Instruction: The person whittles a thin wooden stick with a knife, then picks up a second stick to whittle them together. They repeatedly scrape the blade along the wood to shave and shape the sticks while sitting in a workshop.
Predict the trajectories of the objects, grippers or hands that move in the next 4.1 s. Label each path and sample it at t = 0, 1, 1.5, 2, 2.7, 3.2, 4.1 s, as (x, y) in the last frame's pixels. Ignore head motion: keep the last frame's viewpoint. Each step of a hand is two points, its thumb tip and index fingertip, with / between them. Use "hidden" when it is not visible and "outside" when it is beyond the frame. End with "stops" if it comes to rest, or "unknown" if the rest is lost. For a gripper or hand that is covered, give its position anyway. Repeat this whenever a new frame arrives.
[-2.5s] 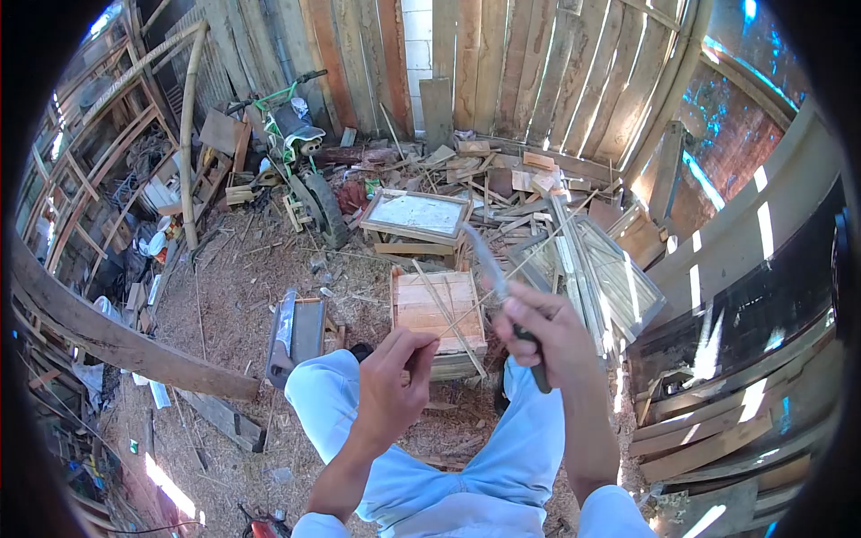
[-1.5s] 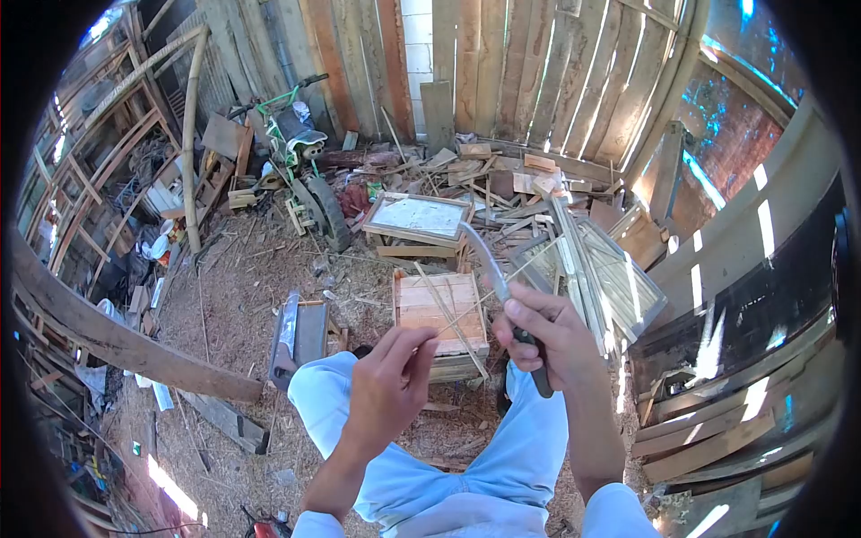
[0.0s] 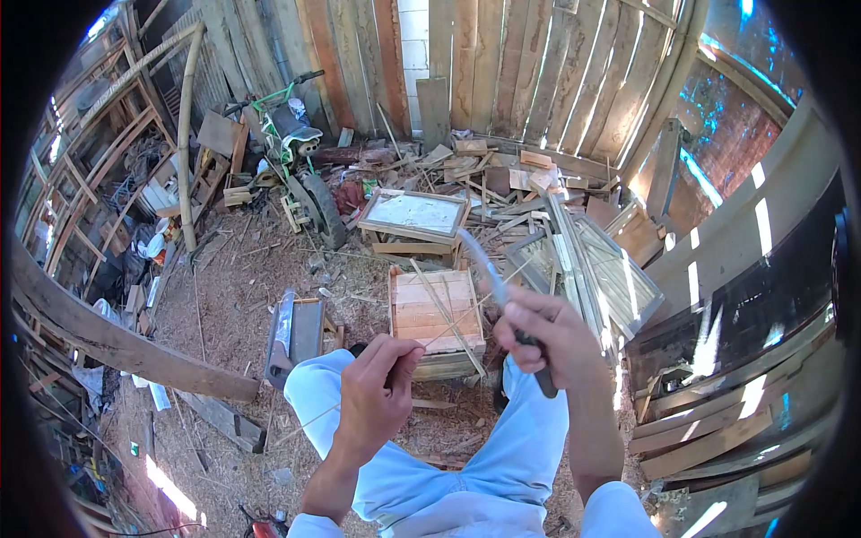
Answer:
knife with dark handle: (509, 309) (469, 344) (515, 313) (552, 293) (491, 322) (572, 268) (523, 295)
thin wooden stick: (437, 338) (437, 334) (440, 342) (426, 334) (441, 337) (435, 331) (435, 310)
left hand: (419, 349)/(417, 347) (430, 341)/(429, 338) (430, 352)/(427, 348) (413, 346)/(409, 342) (431, 346)/(430, 343) (422, 341)/(419, 339) (418, 330)/(416, 331)
right hand: (514, 304)/(491, 291) (480, 344)/(455, 317) (524, 307)/(498, 298) (557, 288)/(537, 262) (491, 325)/(468, 305) (575, 256)/(560, 243) (507, 277)/(499, 291)

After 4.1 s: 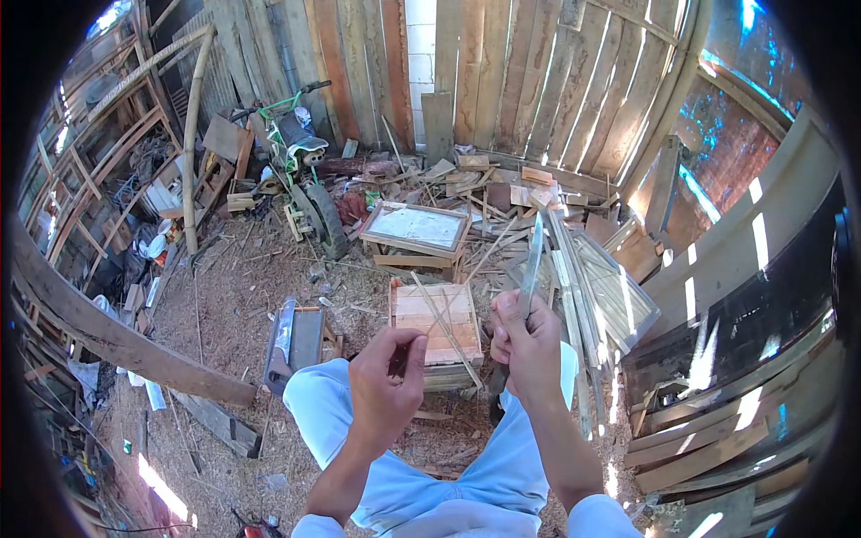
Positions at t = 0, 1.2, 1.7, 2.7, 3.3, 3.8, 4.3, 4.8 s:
knife with dark handle: (522, 307) (547, 269) (447, 352) (477, 342) (458, 357) (559, 288) (522, 305) (475, 336)
thin wooden stick: (437, 320) (470, 297) (475, 290) (490, 300) (490, 300) (479, 324) (453, 231) (507, 269)
left hand: (420, 338)/(418, 339) (424, 357)/(425, 355) (429, 351)/(430, 349) (425, 363)/(433, 372) (429, 354)/(437, 366) (393, 370)/(398, 376) (403, 321)/(413, 325) (443, 341)/(449, 342)
right hand: (507, 290)/(499, 303) (554, 246)/(533, 240) (452, 351)/(430, 342) (489, 332)/(463, 318) (466, 358)/(439, 348) (565, 282)/(541, 266) (523, 299)/(508, 274) (477, 340)/(455, 331)

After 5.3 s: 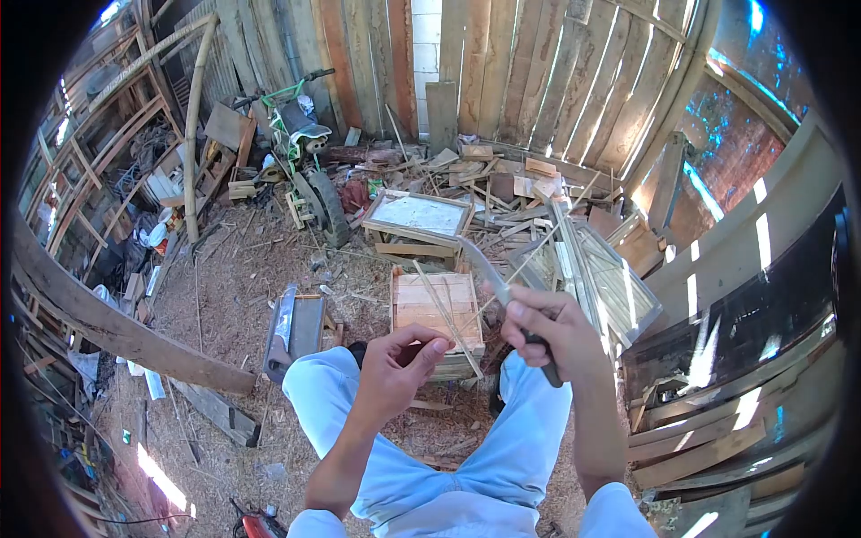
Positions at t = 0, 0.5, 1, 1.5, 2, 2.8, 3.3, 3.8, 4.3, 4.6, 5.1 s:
knife with dark handle: (511, 307) (515, 301) (586, 258) (477, 321) (466, 335) (496, 310) (473, 319) (469, 304) (477, 322) (479, 343) (486, 336)
thin wooden stick: (519, 268) (509, 279) (489, 293) (400, 261) (361, 252) (358, 276) (349, 271) (390, 252) (482, 285) (514, 287) (519, 283)
left hand: (443, 341)/(448, 339) (430, 342)/(434, 343) (399, 343)/(402, 346) (412, 289)/(416, 285) (386, 279)/(388, 273) (270, 253)/(273, 248) (316, 254)/(312, 246) (401, 294)/(400, 283) (437, 334)/(441, 323) (446, 352)/(451, 343) (442, 357)/(447, 347)
right hand: (515, 302)/(491, 290) (521, 295)/(498, 287) (591, 246)/(573, 228) (468, 317)/(463, 317) (451, 353)/(453, 350) (490, 315)/(497, 314) (465, 337)/(477, 339) (469, 312)/(456, 292) (480, 326)/(453, 305) (489, 342)/(465, 342) (494, 340)/(470, 330)

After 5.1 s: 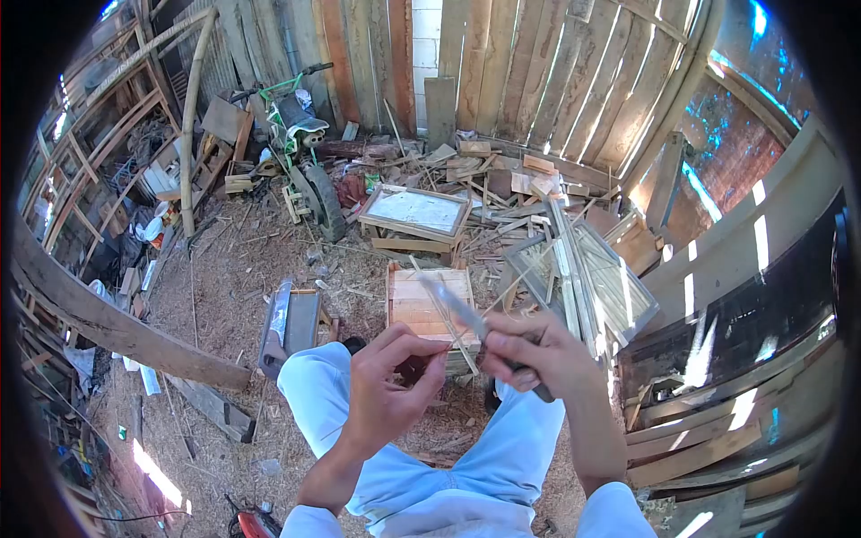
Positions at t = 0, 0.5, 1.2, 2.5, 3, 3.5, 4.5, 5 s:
knife with dark handle: (484, 334) (582, 265) (515, 311) (471, 347) (532, 299) (484, 340) (566, 278) (470, 340)
thin wooden stick: (518, 280) (486, 293) (513, 290) (506, 293) (489, 308) (498, 298) (482, 310) (479, 303)
left hand: (440, 354)/(444, 344) (409, 363)/(413, 355) (436, 352)/(441, 351) (443, 350)/(447, 345) (428, 357)/(434, 351) (437, 352)/(442, 348) (417, 357)/(420, 355) (430, 338)/(435, 337)
right hand: (493, 338)/(468, 327) (589, 256)/(565, 239) (523, 310)/(495, 299) (479, 345)/(451, 339) (535, 298)/(510, 284) (490, 340)/(463, 324) (569, 268)/(549, 251) (473, 335)/(452, 319)

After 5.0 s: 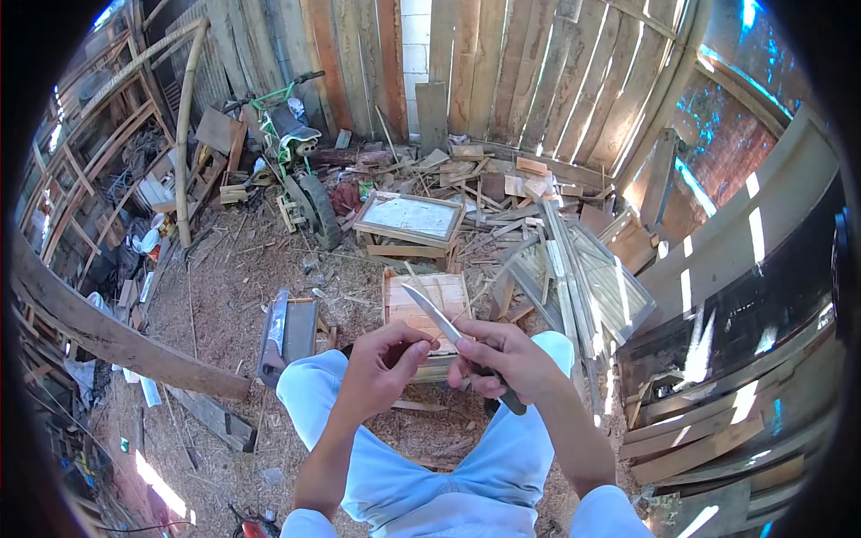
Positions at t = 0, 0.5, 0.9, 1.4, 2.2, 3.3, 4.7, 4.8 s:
knife with dark handle: (463, 344) (551, 284) (482, 338) (509, 313) (467, 343) (477, 291) (549, 248) (552, 253)
thin wooden stick: (471, 307) (463, 326) (446, 317) (449, 330) (451, 318) (437, 299) (495, 271) (472, 233)
left hand: (423, 343)/(429, 342) (406, 366)/(412, 364) (418, 335)/(421, 332) (414, 357)/(418, 351) (428, 342)/(431, 335) (426, 292)/(428, 287) (409, 345)/(415, 341) (409, 337)/(416, 332)
right hand: (466, 339)/(445, 324) (554, 274)/(532, 259) (485, 334)/(466, 305) (513, 303)/(490, 291) (469, 335)/(448, 320) (484, 292)/(480, 265) (549, 249)/(547, 231) (546, 268)/(551, 235)

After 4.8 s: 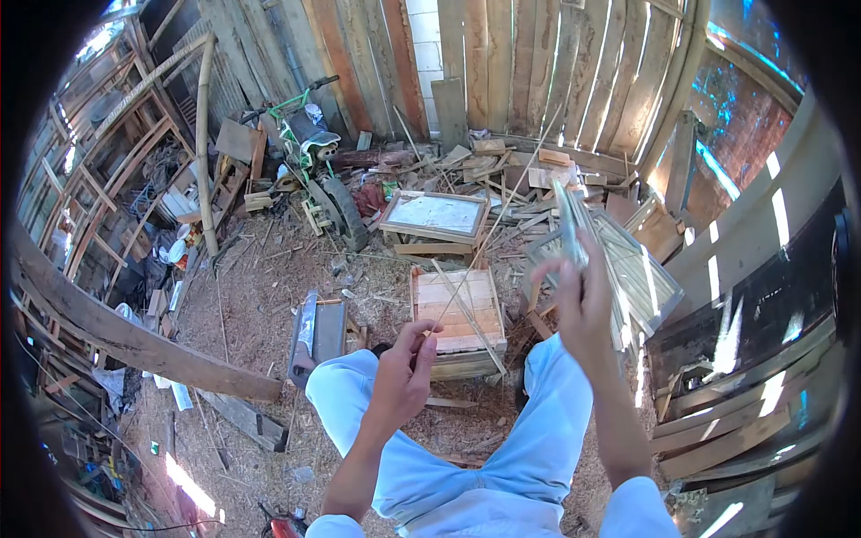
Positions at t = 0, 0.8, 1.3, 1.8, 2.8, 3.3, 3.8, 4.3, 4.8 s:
knife with dark handle: (572, 245) (501, 314) (504, 325) (539, 297) (557, 285) (508, 316) (506, 324) (553, 289) (510, 314)
thin wooden stick: (491, 229) (516, 277) (529, 275) (531, 279) (488, 311) (527, 270) (527, 272) (517, 288) (499, 297)
left hand: (432, 335)/(440, 329) (439, 353)/(441, 344) (436, 360)/(442, 355) (408, 350)/(409, 346) (431, 354)/(430, 349) (453, 337)/(457, 344) (447, 347)/(451, 353) (415, 358)/(418, 361) (449, 336)/(446, 335)
right hand: (566, 260)/(570, 227) (508, 313)/(489, 308) (511, 321)/(486, 313) (545, 294)/(524, 283) (560, 282)/(538, 265) (513, 316)/(488, 307) (514, 319)/(487, 311) (559, 284)/(537, 266) (516, 311)/(492, 297)

